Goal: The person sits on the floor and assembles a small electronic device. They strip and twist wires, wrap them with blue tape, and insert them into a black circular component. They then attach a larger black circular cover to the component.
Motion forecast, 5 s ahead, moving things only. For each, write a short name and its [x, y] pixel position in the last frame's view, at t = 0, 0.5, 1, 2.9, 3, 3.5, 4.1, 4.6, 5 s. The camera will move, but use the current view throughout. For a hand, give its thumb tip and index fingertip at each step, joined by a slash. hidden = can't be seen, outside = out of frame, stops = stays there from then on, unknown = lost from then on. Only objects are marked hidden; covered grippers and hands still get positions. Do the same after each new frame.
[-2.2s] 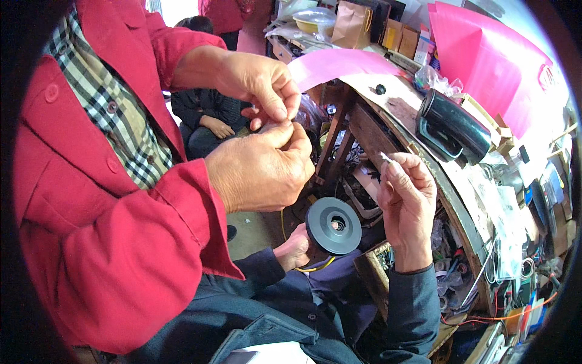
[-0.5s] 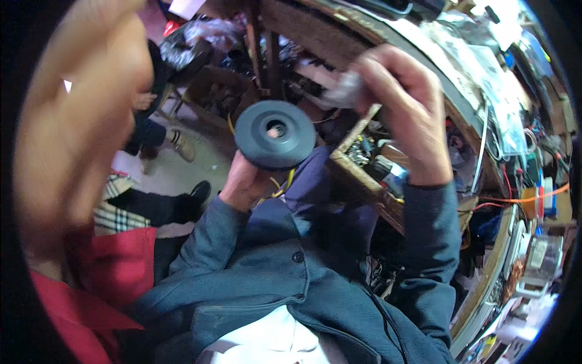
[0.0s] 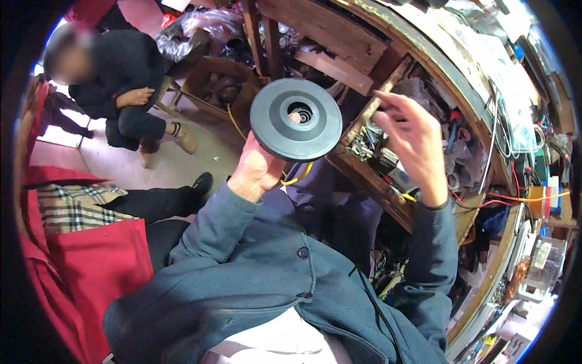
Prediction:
large black circular cover: [296, 119] [294, 123] [399, 87] [294, 128] [294, 128] [294, 127] [301, 130] [296, 132] [296, 130]
small black round connector with yellow cable: [301, 116] [303, 123] [287, 121] [299, 127] stops
left hand: [277, 120]/[288, 110] [264, 127]/[283, 110] [274, 119]/[285, 107] [257, 134]/[279, 117] [257, 135]/[280, 118] [261, 135]/[282, 117] [236, 135]/[282, 121] [290, 138]/[292, 125] [294, 137]/[294, 122]
right hand: [376, 118]/[380, 94] [330, 136]/[337, 91] [407, 115]/[391, 83] [316, 131]/[323, 97] [315, 131]/[323, 98] [308, 128]/[321, 102] [310, 131]/[325, 101] [321, 128]/[322, 101] [327, 118]/[333, 94]

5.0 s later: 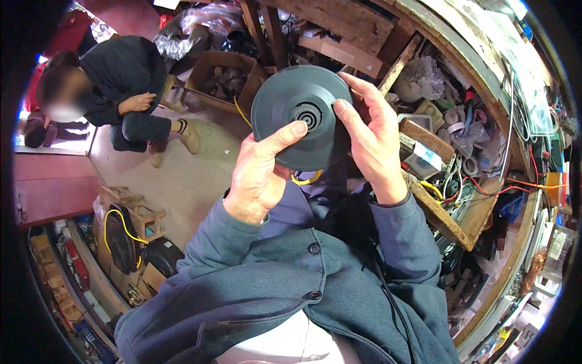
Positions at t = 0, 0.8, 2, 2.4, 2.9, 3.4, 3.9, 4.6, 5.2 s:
small black round connector with yellow cable: [306, 118] [305, 117] [307, 115] [305, 114] [307, 111] [306, 112] [304, 110] [303, 105] [304, 105]
left hand: [302, 125]/[301, 110] [301, 124]/[294, 106] [301, 122]/[295, 103] [299, 120]/[296, 102] [300, 118]/[296, 98] [294, 116]/[293, 97] [293, 115]/[294, 99] [290, 109]/[293, 95] [292, 110]/[295, 95]
right hand: [337, 103]/[341, 77] [335, 102]/[341, 74] [340, 97]/[346, 73] [337, 96]/[345, 73] [334, 92]/[340, 69] [333, 95]/[339, 72] [332, 90]/[334, 73] [331, 89]/[336, 68] [330, 86]/[333, 67]

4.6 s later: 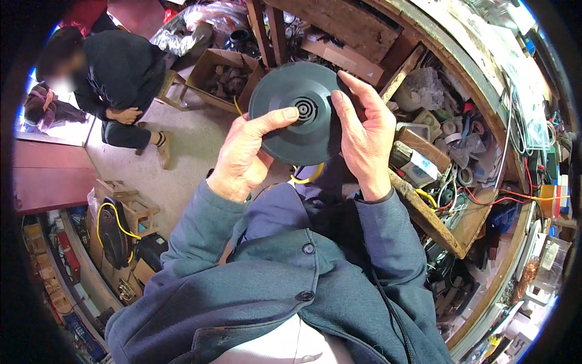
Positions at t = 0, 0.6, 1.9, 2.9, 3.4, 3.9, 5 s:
large black circular cover: [301, 114] [301, 115] [301, 112] [297, 103] [288, 92] [287, 94] [293, 98]
small black round connector with yellow cable: [305, 109] [306, 109] [304, 108] [296, 92] [298, 98] [301, 103] [287, 82]
left hand: [292, 113]/[296, 99] [295, 114]/[298, 99] [293, 110]/[298, 97] [285, 94]/[291, 91] [266, 88]/[276, 91] [265, 91]/[278, 94] [275, 86]/[283, 82]
right hand: [333, 95]/[340, 74] [333, 93]/[337, 74] [331, 91]/[338, 74] [315, 72]/[318, 64] [305, 53]/[299, 46] [300, 47]/[295, 41] [307, 78]/[311, 63]

